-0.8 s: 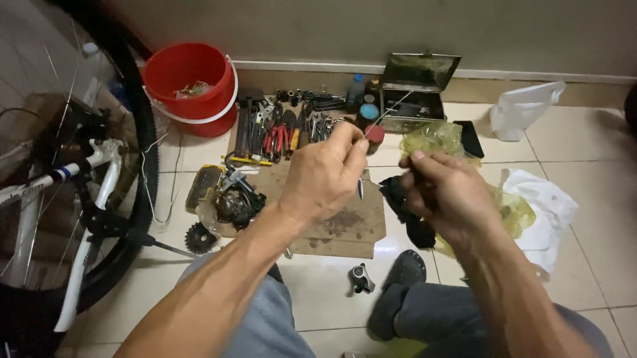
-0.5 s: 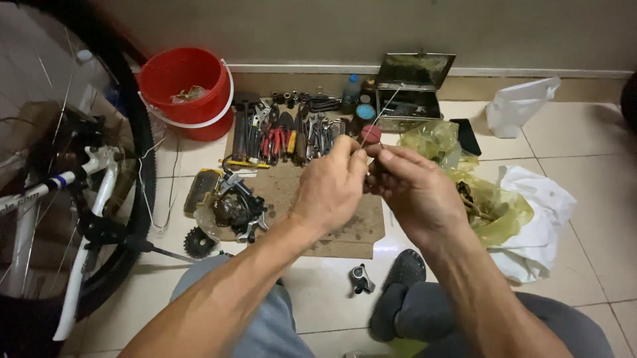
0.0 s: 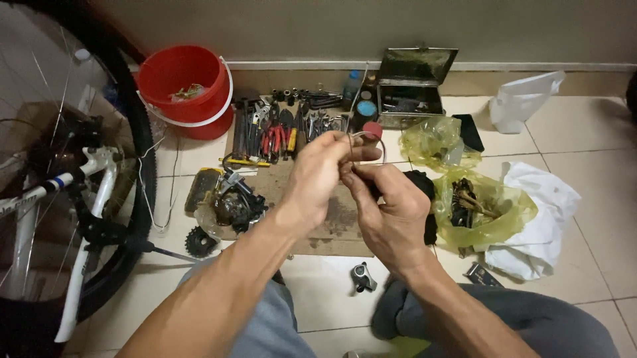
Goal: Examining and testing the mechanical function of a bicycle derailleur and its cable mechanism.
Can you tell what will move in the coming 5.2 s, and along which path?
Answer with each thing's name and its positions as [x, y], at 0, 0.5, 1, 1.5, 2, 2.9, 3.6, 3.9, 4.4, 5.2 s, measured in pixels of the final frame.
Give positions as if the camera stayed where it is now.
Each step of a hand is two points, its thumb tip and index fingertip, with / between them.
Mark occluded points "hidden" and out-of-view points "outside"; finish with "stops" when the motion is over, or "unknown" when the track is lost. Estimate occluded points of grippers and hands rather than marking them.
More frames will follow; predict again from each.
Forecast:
thin coiled steel cable: [365, 154] [374, 162] [382, 171] [379, 174] [371, 178] [368, 165] [357, 170] [370, 166] [371, 170] [373, 171]
left hand: [354, 142]/[368, 142] [346, 137]/[360, 146] [364, 144]/[376, 154] [362, 151]/[374, 166] [356, 151]/[367, 165] [342, 137]/[359, 152] [350, 142]/[347, 156] [357, 142]/[359, 151] [359, 143]/[356, 157] [351, 145]/[362, 152]
right hand: [347, 171]/[350, 168] [348, 182]/[414, 123] [423, 144]/[405, 165] [409, 132]/[392, 156] [432, 149]/[419, 143] [406, 169]/[401, 163] [399, 196]/[390, 197] [398, 179]/[388, 179] [416, 161]/[414, 151] [390, 167]/[393, 150]

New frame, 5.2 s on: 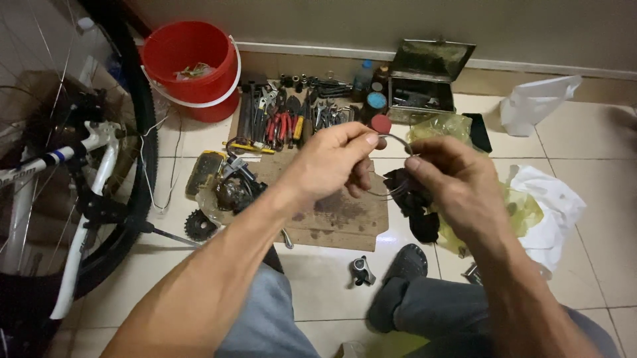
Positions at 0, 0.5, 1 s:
left hand: [370, 137]/[380, 145] [369, 161]/[374, 157] [370, 147]/[378, 141]
right hand: [408, 163]/[412, 146] [411, 166]/[413, 158] [408, 169]/[411, 163]

